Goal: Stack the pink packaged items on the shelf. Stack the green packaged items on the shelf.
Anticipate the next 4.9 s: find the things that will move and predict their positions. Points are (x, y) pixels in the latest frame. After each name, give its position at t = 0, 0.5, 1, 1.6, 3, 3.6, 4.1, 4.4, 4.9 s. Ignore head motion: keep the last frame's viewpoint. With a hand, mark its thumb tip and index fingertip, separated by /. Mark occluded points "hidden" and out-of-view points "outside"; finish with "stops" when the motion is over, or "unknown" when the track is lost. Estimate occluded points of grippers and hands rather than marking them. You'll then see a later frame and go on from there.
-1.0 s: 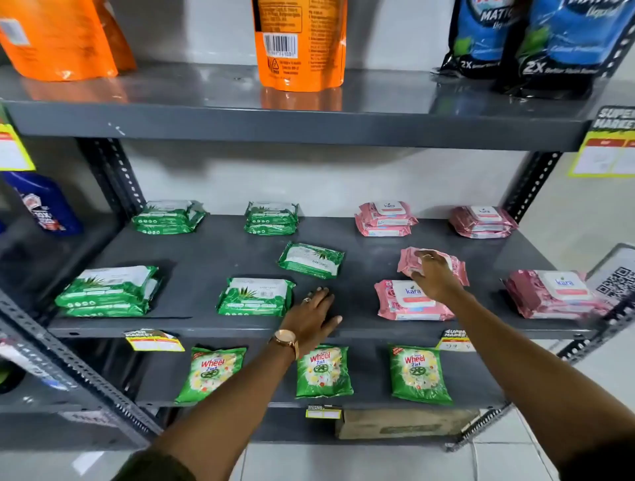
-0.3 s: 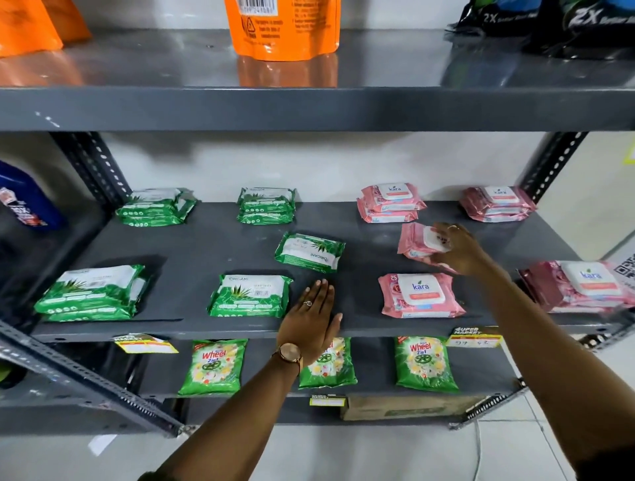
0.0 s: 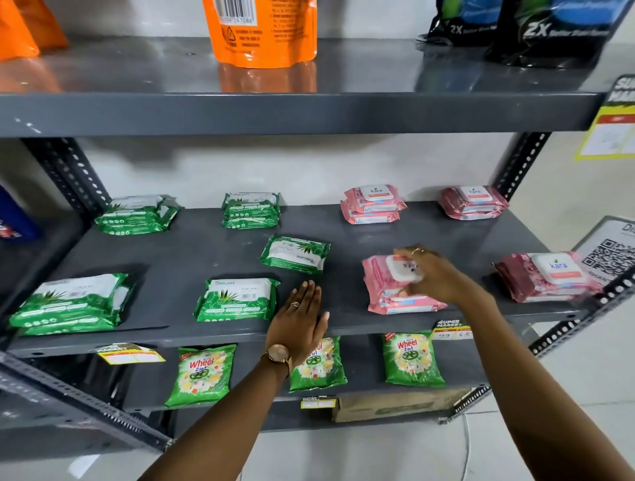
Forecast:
green wet wipes pack: (296, 255) (296, 255) (296, 255) (296, 255) (292, 252) (244, 284) (238, 286) stops
left hand: (325, 310)/(314, 294) (325, 313)/(314, 295) (323, 314)/(312, 298) (324, 314)/(313, 297) (289, 268)/(304, 230) (257, 305)/(255, 250) (231, 282)/(218, 281) (242, 316)/(229, 287) (240, 312)/(235, 281)
right hand: (404, 297)/(397, 253) (402, 286)/(407, 255) (433, 279)/(385, 261) (407, 296)/(403, 255) (313, 313)/(327, 284) (311, 318)/(326, 289) (313, 318)/(327, 289) (312, 319)/(326, 289) (305, 313)/(326, 287)

